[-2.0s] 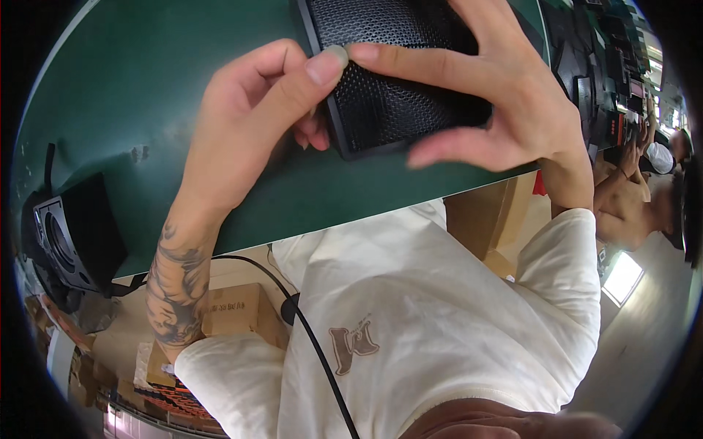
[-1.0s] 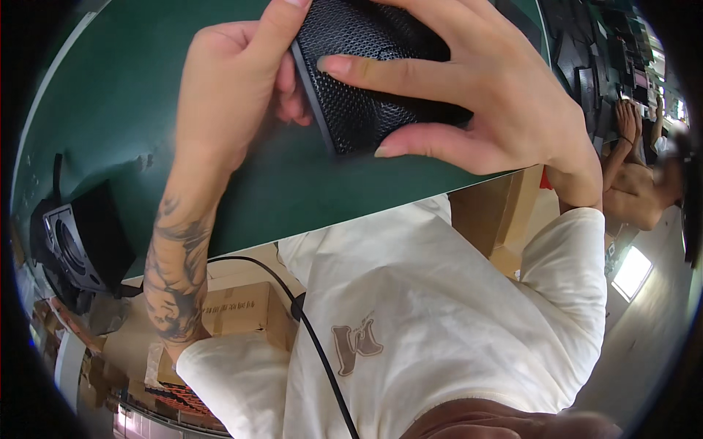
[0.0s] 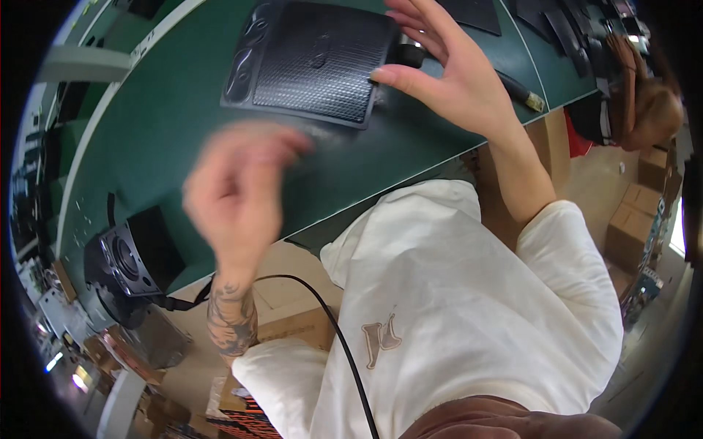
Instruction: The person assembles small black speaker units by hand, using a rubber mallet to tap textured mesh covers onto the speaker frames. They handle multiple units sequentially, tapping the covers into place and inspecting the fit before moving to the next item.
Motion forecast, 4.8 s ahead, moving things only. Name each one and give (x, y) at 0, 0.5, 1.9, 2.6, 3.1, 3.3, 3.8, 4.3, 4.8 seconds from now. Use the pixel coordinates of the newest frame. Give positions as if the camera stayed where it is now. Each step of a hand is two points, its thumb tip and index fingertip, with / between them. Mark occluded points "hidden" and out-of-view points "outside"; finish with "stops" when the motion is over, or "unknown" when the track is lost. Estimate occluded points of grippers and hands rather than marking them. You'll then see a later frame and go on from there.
black speaker with mesh front: (311, 64) (279, 65) (304, 77) (291, 67) (295, 68) (286, 69) (289, 69) (280, 79) (287, 84)
rubber mallet with yellow and black head: (483, 72) (483, 72) (483, 72) outside (425, 27) (427, 57) (377, 91) (334, 62) (270, 24)
left hand: (270, 123)/(272, 143) (288, 115)/(165, 77) (237, 73)/(209, 54) (283, 106)/(276, 54) (286, 106)/(281, 53) (285, 104)/(281, 51) (261, 71)/(276, 24) (213, 77)/(202, 40) (213, 81)/(202, 43)
right hand: (379, 84)/outside (358, 99)/outside (326, 33)/outside (438, 14)/outside (455, 51)/(413, 7) (448, 70)/(409, 38) (398, 101)/(348, 77) (359, 69)/(309, 50) (287, 23)/(257, 10)

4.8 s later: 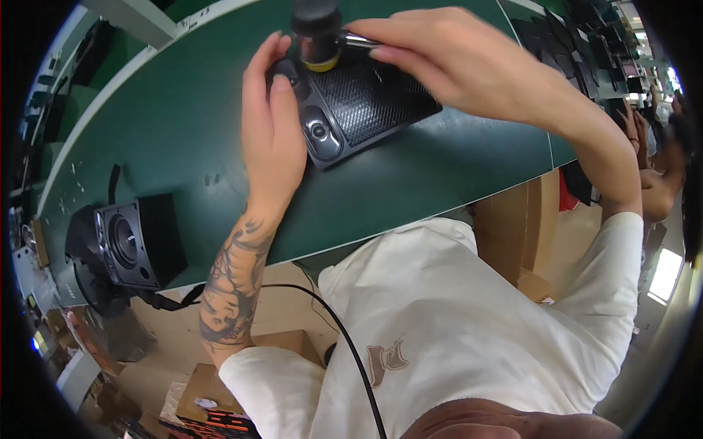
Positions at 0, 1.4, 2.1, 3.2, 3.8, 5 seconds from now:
black speaker with mesh front: (351, 104) (273, 107) outside outside outside hidden
black speaker with wrist strap: hidden hidden hidden outside (360, 167) (399, 147)
rubber mallet with yellow and black head: (379, 46) (492, 126) stops
black mesh cover: (502, 69) (502, 69) (502, 69) (502, 69) (502, 69) (375, 87)
left hand: (278, 79)/(275, 36) (179, 194)/(128, 130) outside outside (310, 119)/(253, 48) (283, 35)/outside
right hand: (391, 50)/(359, 26) (461, 195)/(459, 178) (462, 217)/(457, 198) (482, 174)/(537, 103) (409, 77)/(362, 26) (390, 110)/outside

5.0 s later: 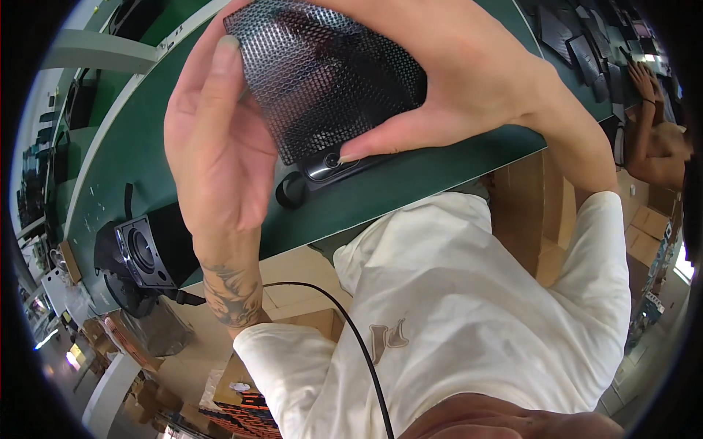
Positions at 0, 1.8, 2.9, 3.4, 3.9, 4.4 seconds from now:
black speaker with wrist strap: (335, 148) (352, 115) (331, 75) (300, 65) (314, 70) (331, 91)
black mesh cover: (324, 82) (358, 95) (319, 65) (302, 94) (312, 89) hidden
left hand: (202, 73)/(241, 14) (268, 60)/(284, 47) (330, 124)/(236, 64) (279, 106)/(212, 52) (285, 94)/(231, 40) (259, 86)/(242, 51)
right hand: (339, 105)/outside (357, 139)/(296, 91) (335, 82)/outside (331, 87)/(273, 1) (341, 84)/outside (344, 81)/(307, 20)

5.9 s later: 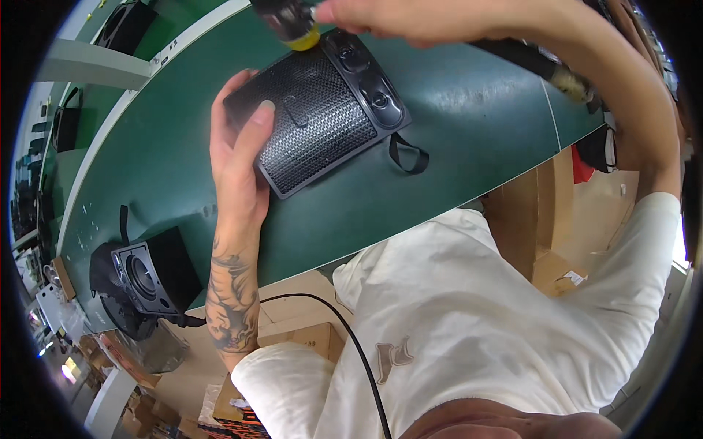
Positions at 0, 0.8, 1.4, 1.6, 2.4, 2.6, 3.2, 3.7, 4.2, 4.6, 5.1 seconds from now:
black speaker with wrist strap: (316, 113) (315, 122) (320, 108) (323, 123) (320, 100) (314, 115) (319, 117) (339, 101) (378, 54) outside outside
rubber mallet with yellow and black head: (412, 27) (311, 52) (333, 43) (291, 98) (392, 136) (412, 120) (432, 83) (473, 48) (521, 92) stops
black mesh cover: (302, 121) (310, 123) (320, 108) (326, 128) (316, 93) (312, 109) (306, 124) (307, 113) (308, 51) hidden hidden
left hand: (264, 106)/(252, 76) (268, 106)/(255, 78) (232, 95)/(265, 69) (242, 101)/(261, 78) (249, 96)/(261, 76) (246, 93)/(259, 71) (234, 104)/(249, 86) (240, 101)/(232, 73) (307, 100)/(271, 42) outside outside
right hand: (317, 11)/(303, 6) (224, 51)/(249, 67) (261, 32)/(269, 20) (275, 109)/(243, 82) (382, 153)/(315, 123) (405, 135)/(333, 94) (409, 81)/(362, 49) outside (505, 99)/(504, 67) (478, 161)/(472, 139) (476, 175)/(468, 150)

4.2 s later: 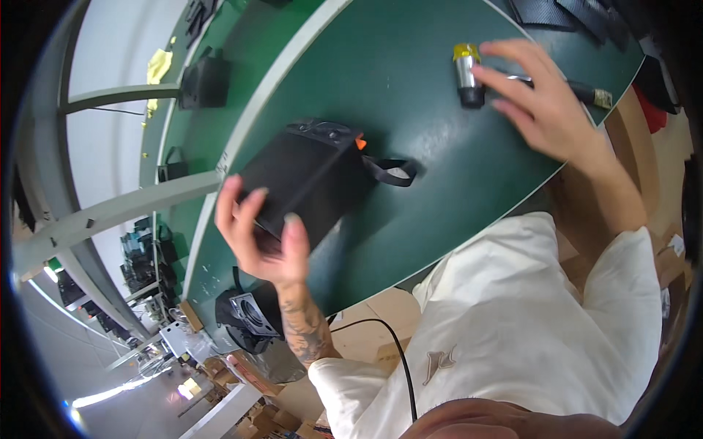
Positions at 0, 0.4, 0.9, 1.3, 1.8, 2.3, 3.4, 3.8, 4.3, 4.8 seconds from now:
black speaker with wrist strap: (302, 184) outside outside outside outside outside hidden hidden hidden hidden
black speaker with wrist strap: (205, 82) (213, 77) (221, 71) (219, 82) (331, 186) (354, 201) (355, 208) (353, 214) (345, 221) (346, 260)
black mesh cover: (544, 11) (544, 11) (544, 11) (544, 11) (544, 11) (575, 7) (497, 21) (425, 174) (366, 218) (334, 218)
left hand: (291, 215)/(256, 185) outside (196, 40)/(175, 58) (202, 53)/(198, 62) (334, 211)/(294, 160) (360, 238)/(333, 201) (291, 218)/(292, 196) (284, 222)/(277, 188) (295, 218)/(298, 179) (271, 243)/(243, 205)
right hand: (509, 98)/(479, 72) (486, 188)/(471, 169) (486, 205)/(468, 183) (485, 186)/(464, 171) (608, 21)/outside (602, 35)/outside (507, 47)/outside (478, 221)/(377, 146) (401, 236)/(329, 223) (344, 231)/(278, 235)

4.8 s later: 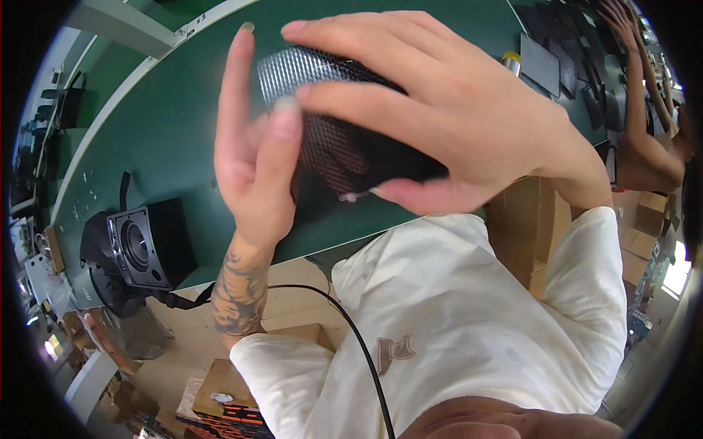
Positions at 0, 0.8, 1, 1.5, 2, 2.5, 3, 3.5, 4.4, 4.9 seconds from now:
black speaker with wrist strap: (357, 176) (357, 176) (357, 176) (357, 176) (380, 124) (373, 124) (378, 127) (378, 126) (372, 105) (386, 84)
black mesh cover: (346, 121) (354, 116) (347, 106) (372, 114) (388, 127) (382, 130) (383, 133) (381, 137) (381, 111) (388, 79)
left hand: (281, 93)/(237, 43) (282, 96)/(239, 42) (282, 107)/(246, 47) (208, 108)/(238, 49) (321, 95)/(331, 59) (280, 96)/(326, 48) (311, 86)/(322, 49) (316, 87)/(323, 47) (311, 81)/(286, 54) (317, 48)/(289, 25)
right hand: (372, 134)/(324, 77) (371, 163)/(326, 88) (372, 156)/(320, 83) (416, 172)/(361, 98) (419, 181)/(367, 119) (416, 181)/(366, 121) (419, 184)/(370, 128) (407, 175)/(360, 129) (439, 161)/(396, 142) (450, 83)/(432, 46)

